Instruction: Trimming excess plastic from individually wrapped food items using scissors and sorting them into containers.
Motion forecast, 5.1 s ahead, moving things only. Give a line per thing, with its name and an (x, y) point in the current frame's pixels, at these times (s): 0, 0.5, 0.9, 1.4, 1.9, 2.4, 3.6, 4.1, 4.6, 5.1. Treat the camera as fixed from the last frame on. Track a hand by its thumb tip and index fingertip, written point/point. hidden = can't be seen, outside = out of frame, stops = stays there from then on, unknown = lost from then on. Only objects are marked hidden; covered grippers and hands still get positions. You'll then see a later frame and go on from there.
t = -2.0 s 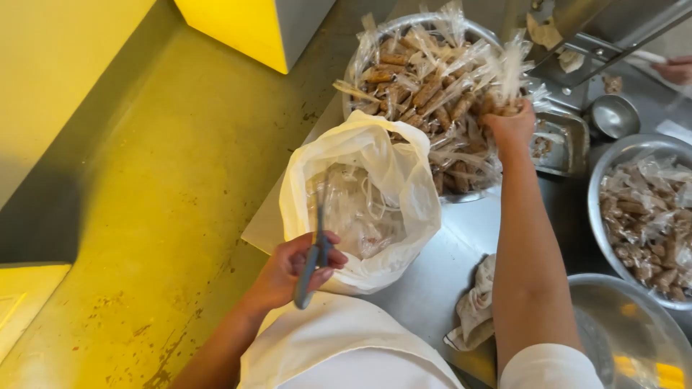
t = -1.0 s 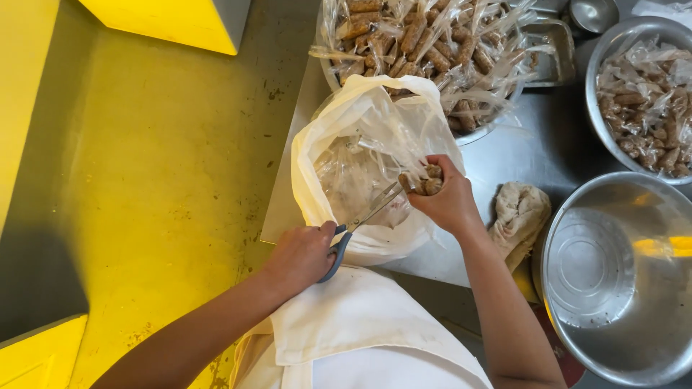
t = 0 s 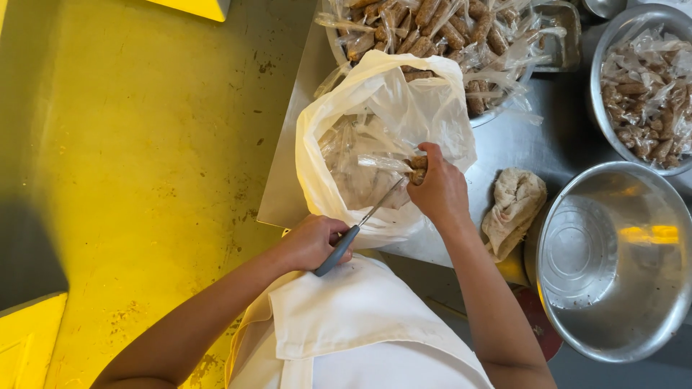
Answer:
gray-handled scissors: (357, 228) (359, 221) (360, 222) (352, 219) (349, 219) (392, 245) (387, 235) (383, 231) (379, 227) (343, 197)
bunch of wrapped sausages: (418, 170) (409, 175) (414, 177) (421, 178) (408, 184) (476, 134) (454, 160) (445, 171) (440, 176) (639, 241)
left hand: (352, 253)/(351, 242) (359, 250)/(360, 242) (354, 253)/(356, 242) (337, 245)/(333, 230) (352, 241)/(349, 244) (397, 270)/(396, 282) (394, 254)/(395, 267) (390, 249)/(391, 263) (383, 247)/(387, 260) (350, 218)/(354, 226)
right hand: (414, 187)/(420, 150) (411, 189)/(409, 162) (412, 192)/(412, 166) (409, 199)/(415, 170) (409, 201)/(408, 178) (481, 126)/(478, 113) (456, 153)/(453, 148) (444, 165)/(446, 157) (433, 169)/(442, 166) (670, 223)/outside

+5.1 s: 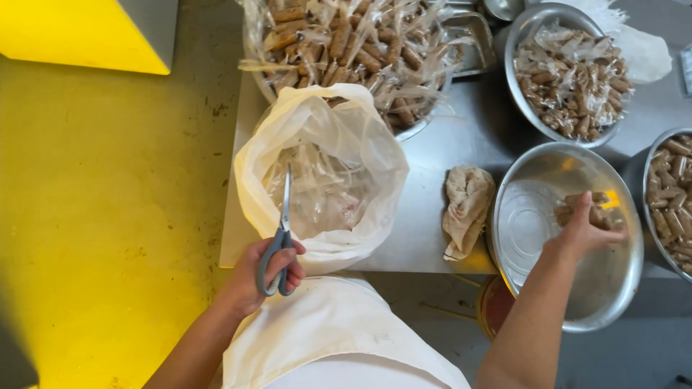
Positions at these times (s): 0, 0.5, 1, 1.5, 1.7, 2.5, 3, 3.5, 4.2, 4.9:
gray-handled scissors: (283, 230) (314, 224) (315, 218) (309, 214) (311, 210) (314, 208) (331, 237) (312, 255) (303, 261) (311, 262)
bunch of wrapped sausages: (584, 211) (557, 215) stops
bunch of wrapped sausages: hidden hidden (430, 18) (412, 47) (450, 11) (421, 16) (433, 109) (373, 188) (355, 208) (355, 202)
left hand: (293, 249)/(301, 256) (329, 245)/(330, 244) (332, 232)/(334, 235) (327, 229)/(330, 228) (328, 227)/(331, 225) (330, 224)/(332, 222) (348, 264)/(339, 250) (315, 283)/(308, 276) (305, 287)/(303, 287) (309, 291)/(307, 280)
right hand: (590, 193)/(619, 221) (403, 112)/(408, 92) (414, 20)/(416, 30) (407, 61)/(414, 50) (437, 33)/(444, 13) (408, 29)/(425, 14) (433, 122)/(417, 82) (367, 218)/(359, 176) (364, 228)/(351, 198) (370, 219)/(356, 196)

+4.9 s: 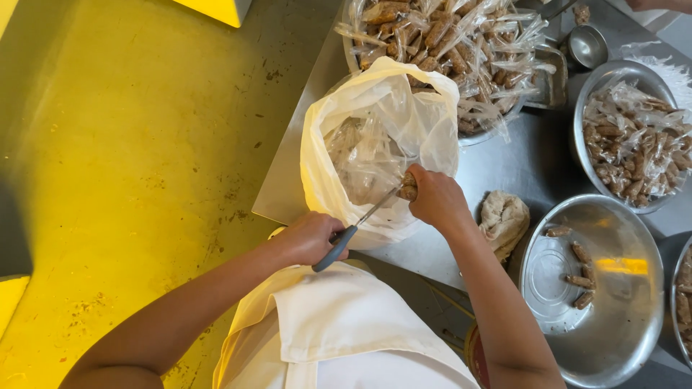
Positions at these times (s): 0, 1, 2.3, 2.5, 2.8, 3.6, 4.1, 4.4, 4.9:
gray-handled scissors: (353, 229) (399, 243) (387, 216) (383, 216) (383, 214) (385, 210) (383, 215) (386, 220) (355, 207)
bunch of wrapped sausages: (408, 187) (466, 141) (440, 151) (440, 153) (439, 156) (441, 166) (459, 188) (432, 192) (517, 202)
left hand: (346, 255)/(342, 245) (400, 269)/(399, 284) (393, 235)/(392, 248) (388, 232)/(387, 245) (390, 233)/(388, 245) (392, 231)/(391, 241) (384, 235)/(381, 242) (383, 249)/(382, 250) (356, 233)/(357, 234)
right hand: (418, 207)/(409, 182) (467, 137)/(471, 124) (447, 144)/(442, 138) (440, 145)/(440, 141) (438, 145)/(439, 143) (441, 157)/(442, 156) (467, 180)/(464, 173) (443, 187)/(426, 176) (520, 192)/(528, 187)

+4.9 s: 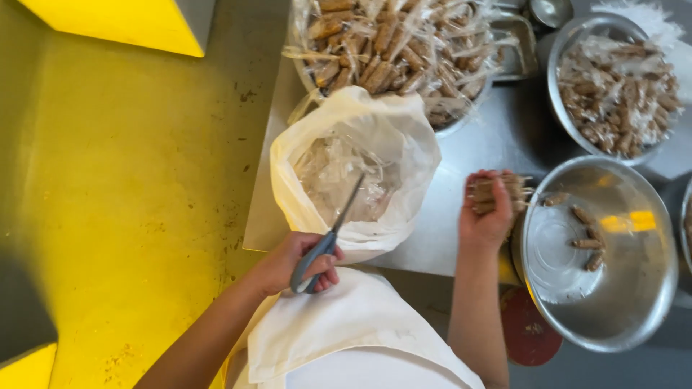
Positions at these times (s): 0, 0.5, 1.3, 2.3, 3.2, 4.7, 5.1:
gray-handled scissors: (331, 234) (347, 225) (362, 236) (327, 219) (294, 155) (310, 120) (261, 77)
bunch of wrapped sausages: (495, 193) (569, 224) (569, 224) (569, 224) hidden hidden hidden
single wrapped sausage: hidden hidden (430, 173) (648, 260) hidden hidden hidden
white plastic bag of trimmings: (354, 173) (354, 173) (354, 173) (354, 173) (359, 172) (342, 196) (347, 179)
left hand: (336, 262)/(339, 260) (353, 247)/(354, 250) (367, 267)/(359, 247) (337, 244)/(333, 236) (312, 174)/(291, 154) (316, 154)/(321, 136) (291, 103)/(265, 83)
right hand: (498, 181)/(506, 173) (476, 170)/(485, 157) (428, 182)/(429, 166) (505, 211)/(525, 199) (385, 223)/(392, 218) (364, 175)/(360, 142) (403, 79)/(391, 71)

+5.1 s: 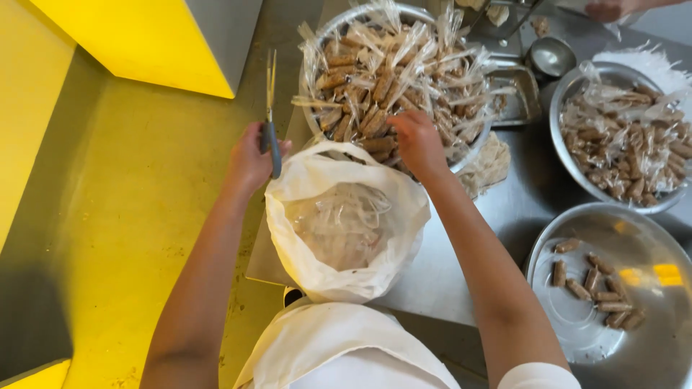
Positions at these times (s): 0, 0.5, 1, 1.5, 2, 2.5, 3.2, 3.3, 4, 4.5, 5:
gray-handled scissors: (269, 126) (224, 197) (241, 225) (249, 230) (256, 227) (279, 231) (335, 267) (333, 272) (322, 283) (316, 280) (318, 277)
bunch of wrapped sausages: hidden hidden (389, 81) (382, 130) (488, 74) (409, 97) (394, 206) (389, 215) (370, 228) (367, 231) (365, 234)
left hand: (294, 148)/(274, 131) (252, 213)/(230, 189) (261, 241)/(245, 220) (266, 248)/(250, 224) (272, 247)/(256, 220) (293, 252)/(277, 223) (334, 300)/(326, 281) (334, 301)/(326, 285) (317, 310)/(318, 304) (317, 309)/(317, 310) (318, 305)/(320, 304)
right hand: (399, 128)/(387, 121) (382, 105)/(376, 89) (402, 105)/(381, 96) (382, 148)/(375, 146) (485, 80)/(475, 57) (406, 121)/(410, 92) (381, 232)/(379, 195) (377, 241)/(375, 204) (379, 233)/(372, 212) (379, 228)/(374, 215) (376, 229)/(372, 219)

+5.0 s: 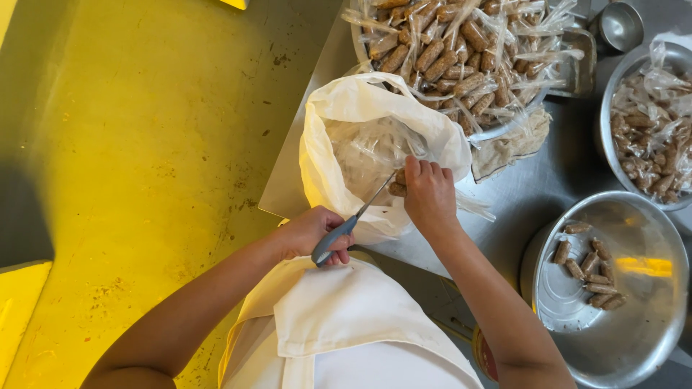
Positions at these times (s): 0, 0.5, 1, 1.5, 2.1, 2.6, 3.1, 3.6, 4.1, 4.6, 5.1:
gray-handled scissors: (354, 218) (354, 224) (351, 226) (354, 221) (402, 235) (399, 229) (392, 214) (392, 218) (388, 218) (384, 220) (360, 205)
bunch of wrapped sausages: (400, 183) (402, 193) (417, 189) (414, 191) (469, 143) (462, 153) (457, 145) (460, 151) (455, 154) (447, 162) (524, 206)
left hand: (353, 246)/(351, 246) (354, 251)/(350, 244) (345, 255)/(344, 246) (349, 249)/(349, 241) (406, 265)/(405, 272) (404, 256)/(402, 263) (398, 231)/(397, 242) (396, 242)/(396, 250) (394, 241)/(391, 250) (390, 244)/(391, 251) (367, 223)/(368, 234)
right hand: (412, 178)/(412, 168) (414, 183)/(411, 170) (423, 190)/(421, 167) (422, 193)/(416, 171) (472, 137)/(470, 122) (458, 147)/(459, 134) (456, 137)/(455, 128) (463, 142)/(459, 135) (461, 146)/(457, 136) (449, 151)/(445, 148) (498, 194)/(544, 197)

